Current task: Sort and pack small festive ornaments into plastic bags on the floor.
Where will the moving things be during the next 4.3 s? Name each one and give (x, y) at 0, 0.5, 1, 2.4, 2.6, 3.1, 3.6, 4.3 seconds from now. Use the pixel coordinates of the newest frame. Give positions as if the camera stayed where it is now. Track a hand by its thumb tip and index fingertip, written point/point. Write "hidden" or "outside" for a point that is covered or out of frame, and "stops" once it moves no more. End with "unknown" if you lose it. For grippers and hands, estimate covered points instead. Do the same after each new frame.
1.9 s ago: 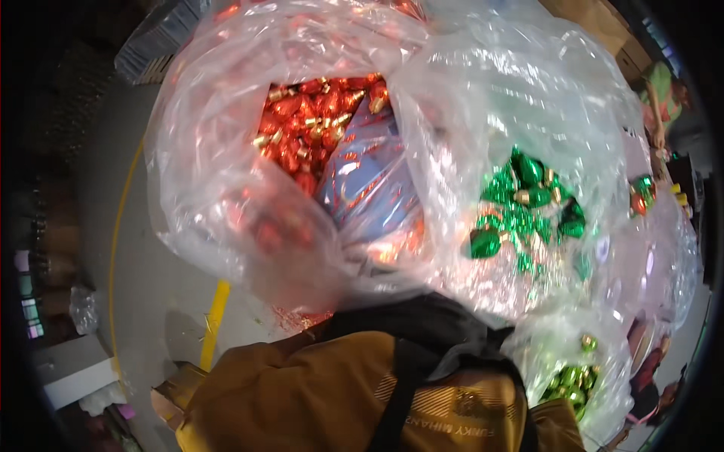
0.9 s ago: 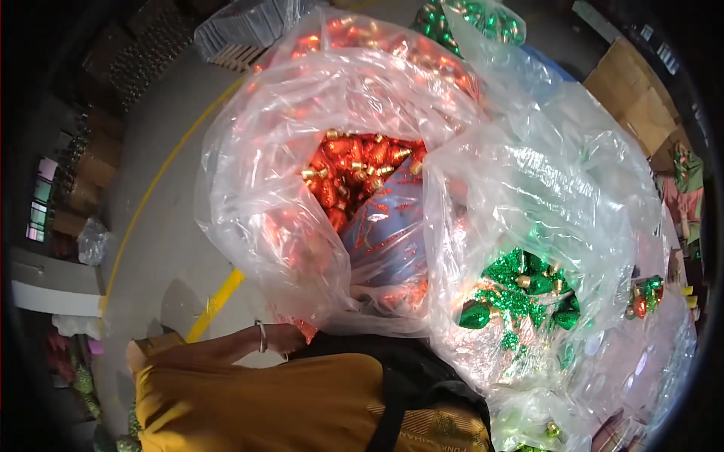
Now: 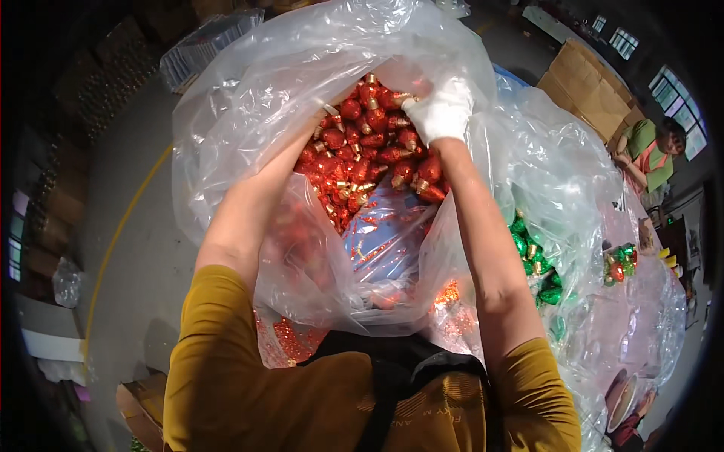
clear plastic bag of red ornaments: (334, 169) (318, 154) (381, 118) (346, 196) (359, 205) (362, 247) (346, 237) (332, 225)
dark green glitter bulb ornament: (469, 302) (469, 302) (469, 302) (469, 302) (469, 302) (469, 302) (492, 310) (483, 321)
left hand: (358, 60)/(349, 52) (342, 78)/(335, 78) (375, 95)/(371, 95) (406, 140)/(396, 119) (395, 153)/(390, 130) (414, 124)/(420, 85) (349, 302)/(344, 295) (313, 302)/(310, 278)
right hand: (408, 91)/(445, 71) (426, 57)/(428, 60) (530, 98)/(528, 86) (467, 127)/(473, 132) (471, 160)/(474, 155) (539, 287)/(537, 272) (495, 307)/(506, 291) (482, 316)/(485, 315)

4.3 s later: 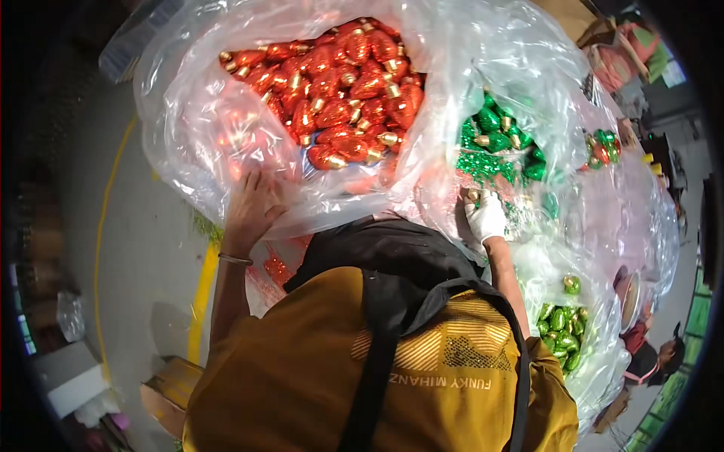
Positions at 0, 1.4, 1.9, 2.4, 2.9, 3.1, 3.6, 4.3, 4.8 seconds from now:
clear plastic bag of red ornaments: (294, 107) (336, 88) stops
red glitter bulb ornament: hidden (342, 136) (471, 142) (505, 155) (461, 189) stops
dark green glitter bulb ornament: (473, 200) (594, 238) (497, 220) (538, 183) (506, 192) (491, 196) stops
lime green glitter bulb ornament: hidden hidden hidden hidden hidden hidden (580, 226) (491, 177) (483, 175)
left hand: (287, 196)/(281, 170) (364, 144)/(354, 112) (479, 155)/(482, 123) (526, 165)/(524, 145) (465, 201)/(481, 187) (451, 206)/(470, 203) (442, 203)/(459, 200) (447, 207)/(465, 203) (449, 208)/(466, 205)
right hand: (471, 198)/(474, 198) (595, 213)/(595, 224) (501, 228)/(510, 223) (559, 167)/(550, 163) (561, 239)/(567, 231) (533, 313)/(534, 313) (577, 230)/(598, 217) (494, 178)/(499, 168) (493, 184)/(485, 172)

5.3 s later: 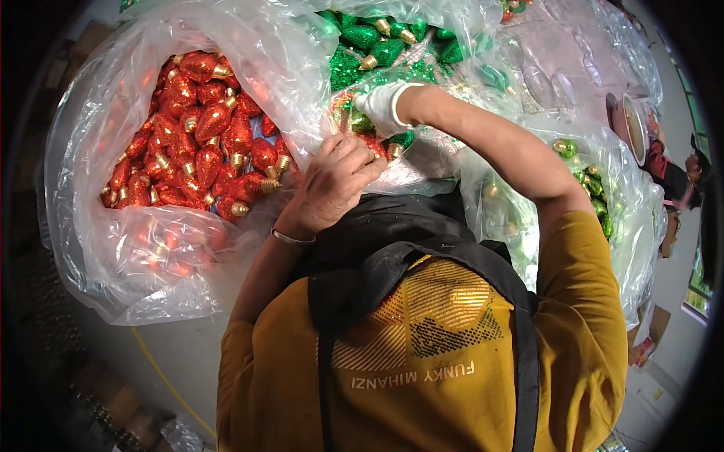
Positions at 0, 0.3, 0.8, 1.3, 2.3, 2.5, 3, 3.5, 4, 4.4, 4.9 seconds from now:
lime green glitter bulb ornament: (360, 119) (350, 110) (388, 133) (388, 133) (388, 133) (388, 133) (388, 133) hidden hidden hidden hidden
red glitter bulb ornament: hidden hidden hidden hidden hidden (209, 165) (362, 77) (388, 139) (382, 146) (400, 142) (399, 137)
dark green glitter bulb ornament: hidden hidden hidden (358, 36) (358, 36) (361, 37) (442, 60) (413, 115) (404, 113) (416, 114) (386, 88)
lime green glitter bulb ornament: hidden hidden hidden hidden (504, 111) (496, 111) (466, 114) hidden hidden hidden hidden
left hand: (365, 177)/(382, 163) (355, 168)/(374, 156) (326, 138)/(346, 132) (399, 148)/(411, 134) (228, 161)/(217, 149) (255, 142)/(239, 128) (376, 117)/(349, 60) (383, 152)/(381, 114) (365, 150)/(365, 128) (381, 152)/(376, 131) (375, 154)/(388, 132)
right hand: (374, 136)/(362, 122) (379, 133)/(369, 114) (553, 196)/(556, 193) (537, 203)/(537, 204) (495, 82)/(493, 77) (387, 58)/(375, 47) (476, 56)/(458, 44) (416, 110)/(417, 99) (406, 98)/(409, 93) (420, 89)/(413, 83) (409, 90)/(408, 87)

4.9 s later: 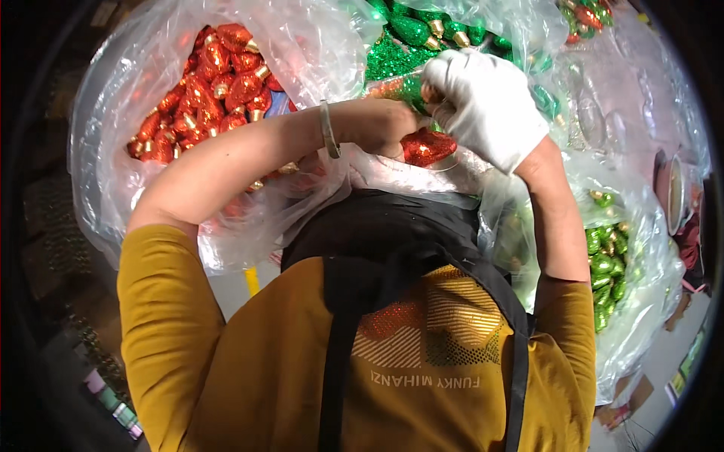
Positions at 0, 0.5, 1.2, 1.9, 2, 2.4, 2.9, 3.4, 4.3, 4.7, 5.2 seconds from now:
red glitter bulb ornament: (427, 146) (427, 164) (396, 161) stops
dark green glitter bulb ornament: (419, 93) (422, 113) (405, 125) (430, 147) stops
lime green glitter bulb ornament: hidden hidden hidden (382, 129) (386, 126) (382, 123) (384, 125) (377, 103) (395, 106) (407, 109) (374, 130)
left hand: (400, 155)/(420, 135) (417, 161)/(410, 152) (387, 178)/(395, 160) (379, 177)/(394, 157) (378, 176)/(392, 156) (376, 173)/(381, 160) (373, 173)/(373, 162) (362, 164)/(378, 152) (410, 88)/(394, 73) (420, 74)/(409, 73) (408, 105)/(389, 87)
right hand: (444, 99)/(445, 95) (453, 142)/(455, 140) (401, 113)/(387, 96) (426, 109)/(420, 96) (422, 122)/(420, 112) (415, 120)/(414, 111) (417, 127)/(411, 117) (404, 99)/(401, 88) (425, 133)/(430, 126) (431, 119)/(437, 116) (400, 155)/(403, 151)

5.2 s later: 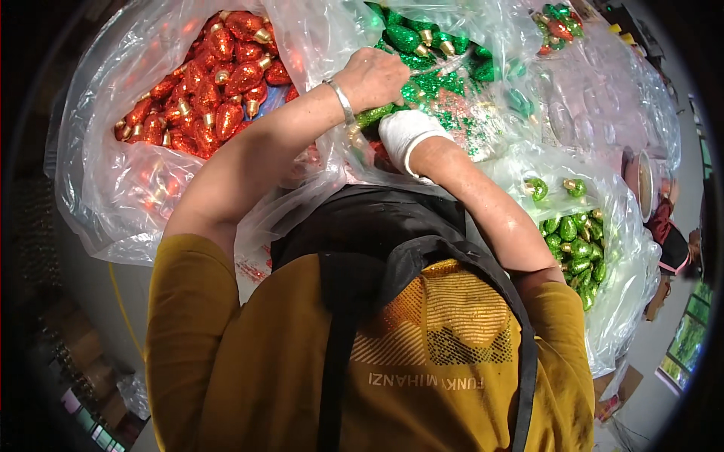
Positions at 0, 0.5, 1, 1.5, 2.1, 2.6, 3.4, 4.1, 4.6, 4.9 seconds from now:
lime green glitter bulb ornament: (372, 118) (371, 101) (380, 98) (401, 103) hidden hidden (382, 95) (381, 100) (381, 103) (381, 111)
left hand: (399, 100)/(383, 84) (386, 160)/(393, 138) (369, 162)/(380, 141) (371, 145)/(377, 137) (405, 138)/(423, 111) (400, 120)/(403, 94) (361, 189)/(357, 163) (396, 183)/(397, 154) (387, 169)/(387, 164) (387, 171)/(386, 165)
right hand: (392, 144)/(394, 142) (382, 111)/(380, 105) (401, 115)/(395, 104) (429, 109)/(431, 101) (510, 115)/(509, 87) (561, 244)/(563, 245) (546, 238)/(546, 234) (378, 105)/(376, 94) (409, 85)/(408, 89) (393, 101)/(392, 95)

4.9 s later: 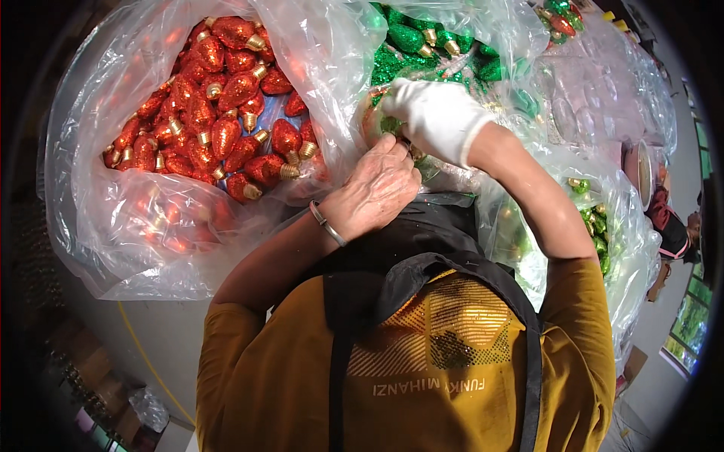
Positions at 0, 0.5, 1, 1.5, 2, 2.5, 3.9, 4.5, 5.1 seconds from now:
red glitter bulb ornament: hidden hidden hidden hidden hidden (231, 111) (412, 116) (411, 111) (409, 111)
dark green glitter bulb ornament: hidden hidden hidden hidden hidden (447, 40) (446, 108) (454, 126) (427, 159)
lime green glitter bulb ornament: hidden hidden hidden hidden (585, 187) hidden (499, 162) hidden hidden
left hand: (399, 183)/(397, 177) (407, 168)/(405, 150) (384, 144)/(382, 122) (428, 159)/(443, 139) (216, 140)/(199, 133) (248, 120)/(223, 115) (407, 126)/(418, 102) (395, 110)/(416, 94) (404, 127)/(416, 90)
right hand: (403, 111)/(401, 104) (422, 133)/(429, 124) (397, 158)/(399, 143) (571, 216)/(578, 206) (602, 182)/(587, 164) (452, 43)/(453, 41) (468, 132)/(476, 130) (483, 120)/(486, 111) (431, 129)/(435, 120)

